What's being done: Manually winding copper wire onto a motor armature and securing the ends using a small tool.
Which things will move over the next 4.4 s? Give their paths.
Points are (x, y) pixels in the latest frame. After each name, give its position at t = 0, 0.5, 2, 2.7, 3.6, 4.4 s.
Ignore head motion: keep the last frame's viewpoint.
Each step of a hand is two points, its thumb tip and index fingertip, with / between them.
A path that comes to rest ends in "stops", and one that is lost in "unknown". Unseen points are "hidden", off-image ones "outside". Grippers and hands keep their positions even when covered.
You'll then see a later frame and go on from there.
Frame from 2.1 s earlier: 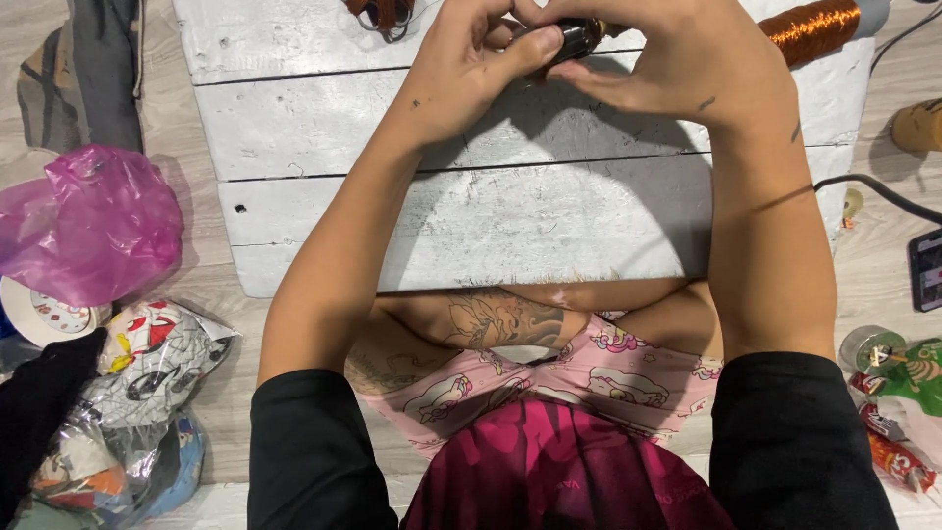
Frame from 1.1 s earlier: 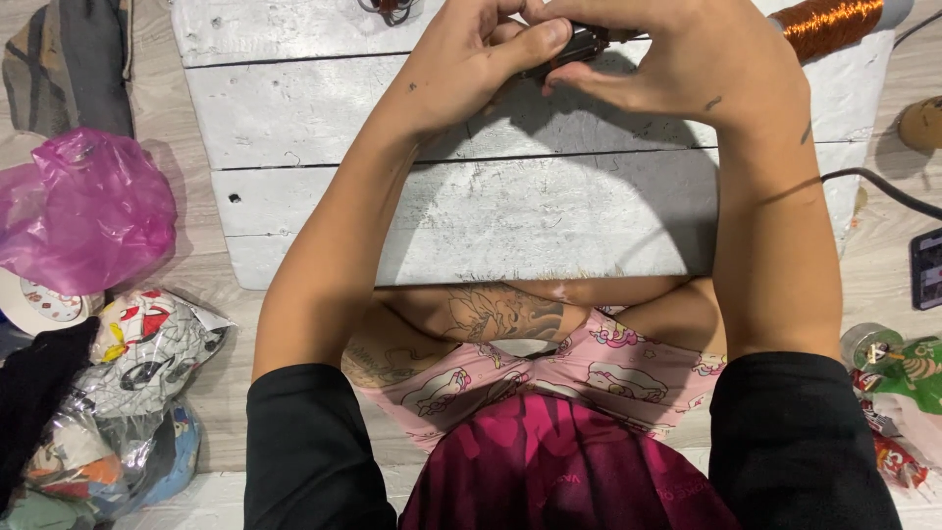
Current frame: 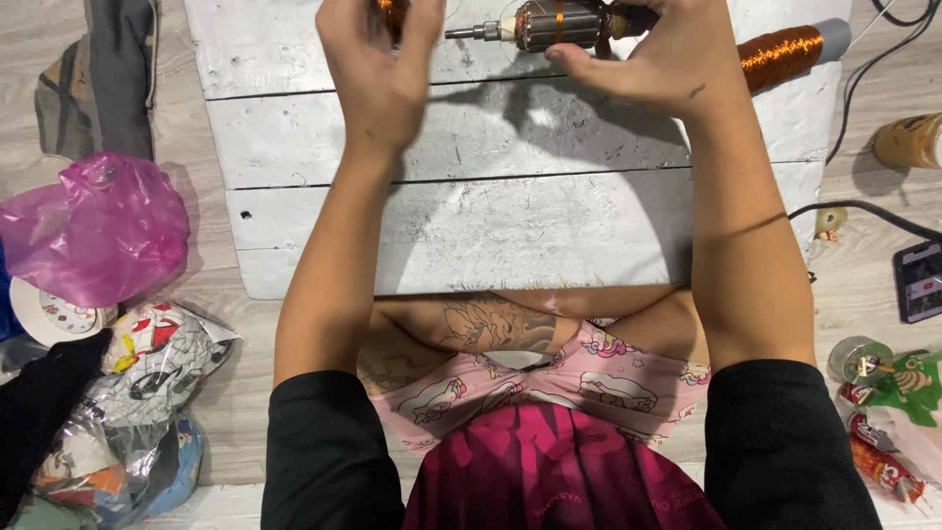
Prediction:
motor armature: (559, 24) (555, 70) (520, 118) (510, 110) stops
left hand: outside (497, 73)/(506, 59) (493, 52)/(489, 40) (493, 73)/(498, 72) (456, 23)/(451, 41) (465, 24)/(461, 49)
right hand: (557, 53)/(589, 0) (547, 103)/(546, 40) (527, 146)/(524, 91) (517, 136)/(518, 92) (519, 143)/(519, 86) (517, 143)/(519, 83)

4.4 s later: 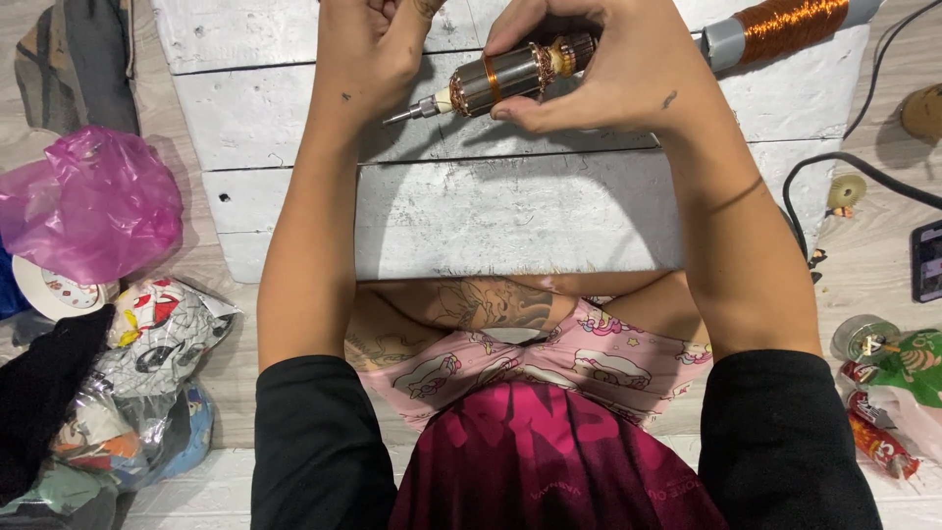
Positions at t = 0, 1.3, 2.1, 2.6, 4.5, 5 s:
motor armature: (496, 79) outside outside hidden (518, 12) outside
left hand: outside/(437, 10) (474, 16)/outside outside outside unknown
right hand: (501, 117)/(498, 47) (532, 8)/outside outside outside (505, 41)/(543, 34) (522, 2)/outside

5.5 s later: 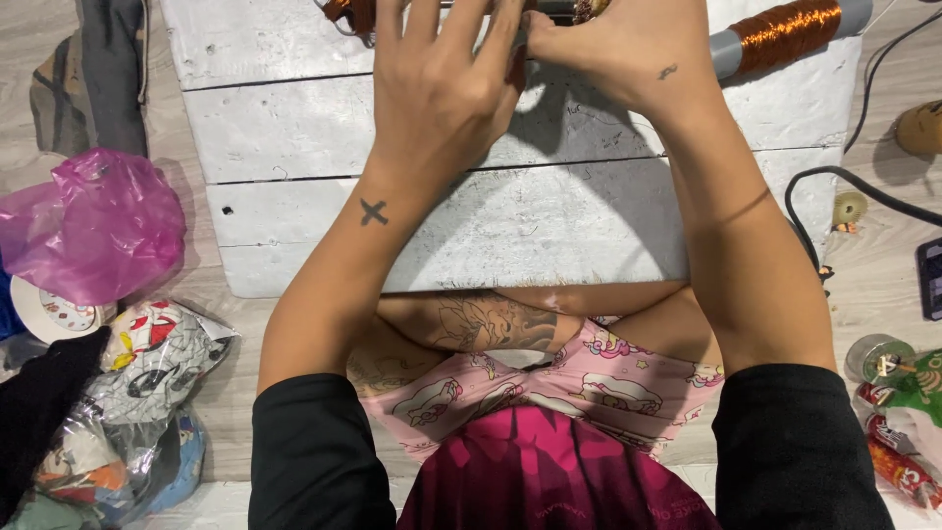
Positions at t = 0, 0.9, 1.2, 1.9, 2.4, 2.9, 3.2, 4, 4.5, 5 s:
motor armature: (551, 7) (523, 11) (520, 12) (529, 7) (536, 3) outside (541, 18) (545, 110) (548, 119) (554, 62)
left hand: (511, 38)/outside (510, 32)/outside (506, 26)/outside (514, 30)/outside outside (441, 5)/(462, 18) outside (513, 102)/(522, 82) (528, 112)/(527, 84) (511, 85)/(511, 48)
right hand: (529, 22)/(563, 15) (530, 23)/(542, 14) (533, 4)/outside outside outside outside (543, 52)/(556, 5) (566, 146)/(548, 63) (571, 155)/(547, 67) (558, 109)/(550, 37)

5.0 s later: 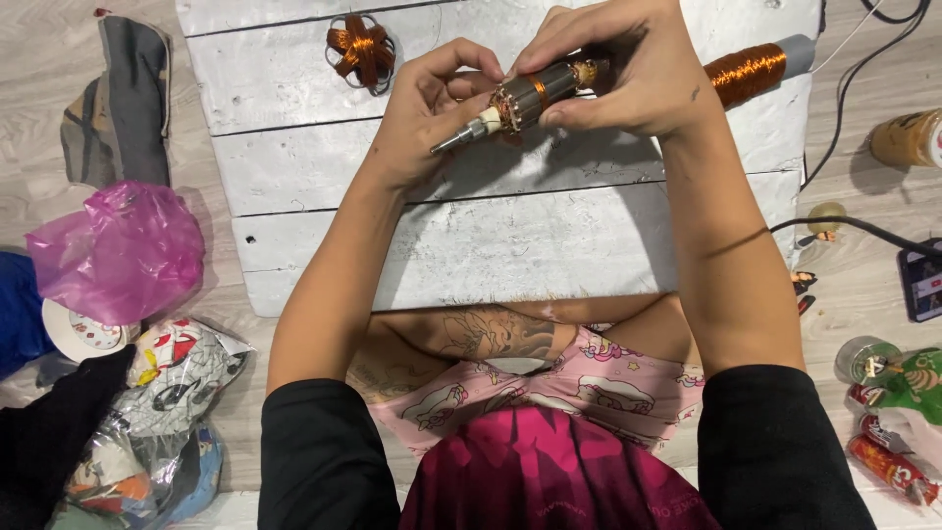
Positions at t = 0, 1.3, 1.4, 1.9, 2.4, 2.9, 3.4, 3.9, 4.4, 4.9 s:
motor armature: (539, 91) (528, 113) (530, 117) (554, 123) (559, 53) (550, 55) (544, 65) (545, 62) (530, 73) (537, 69)
left hand: (500, 113)/(499, 79) (491, 108)/(501, 85) (496, 119)/(499, 102) (526, 115)/(527, 94) (556, 105)/(551, 35) (515, 79)/(537, 31) (557, 93)/(533, 34) (565, 102)/(532, 34) (533, 106)/(520, 47) (541, 112)/(525, 43)
right hand: (545, 132)/(533, 70) (543, 143)/(526, 90) (547, 145)/(534, 85) (556, 149)/(568, 77) (548, 86)/(593, 29) (547, 86)/(588, 34) (541, 89)/(561, 39) (540, 88)/(554, 37) (537, 88)/(527, 47) (539, 106)/(538, 46)

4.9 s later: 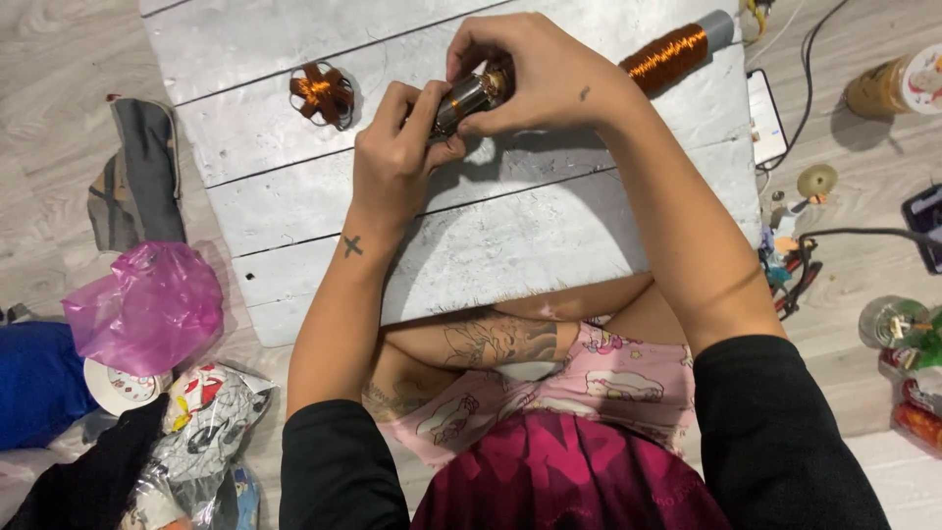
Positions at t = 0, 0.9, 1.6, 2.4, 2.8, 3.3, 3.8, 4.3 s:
motor armature: (462, 102) (404, 51) (408, 45) (404, 60) (402, 67) (401, 72) (395, 75) (389, 81)
left hand: (476, 139)/(446, 82) (423, 74)/(381, 36) (423, 78)/(382, 25) (439, 71)/(384, 40) (444, 74)/(384, 40) (441, 71)/(384, 45) (431, 73)/(394, 45) (421, 79)/(414, 62)
right hand: (471, 134)/(458, 82) (432, 60)/(478, 30) (416, 84)/(423, 66) (424, 72)/(419, 60) (428, 70)/(420, 59) (430, 77)/(423, 68) (432, 72)/(431, 68) (441, 66)/(429, 65)

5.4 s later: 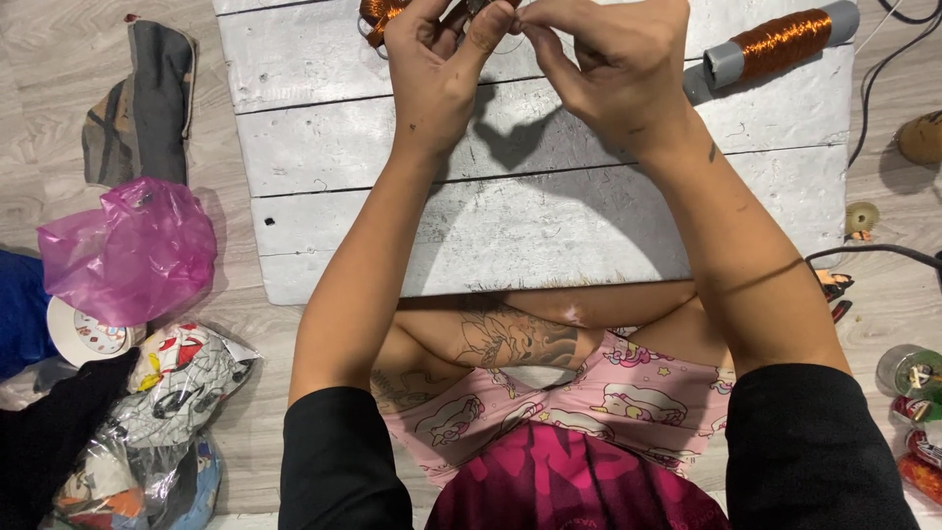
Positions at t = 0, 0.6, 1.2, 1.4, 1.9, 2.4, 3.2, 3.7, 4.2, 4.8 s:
motor armature: (471, 9) (475, 15) (516, 23) (521, 24) (522, 35) (527, 37) (529, 44) (530, 45) (544, 53) (543, 60)
left hand: (509, 18)/outside (506, 18)/outside (530, 52)/outside (534, 57)/outside (533, 63)/outside (535, 64)/outside (532, 71)/(529, 12) (533, 76)/(525, 19) (540, 90)/(545, 32) (538, 95)/(539, 33)
right hand: (528, 21)/(519, 15) (535, 13)/(564, 31) (563, 56)/(557, 28) (566, 45)/(548, 28) (565, 47)/(548, 18) (561, 48)/(542, 14) (562, 59)/(544, 20) (568, 70)/(541, 23) (551, 70)/(555, 28) (557, 83)/(555, 35)

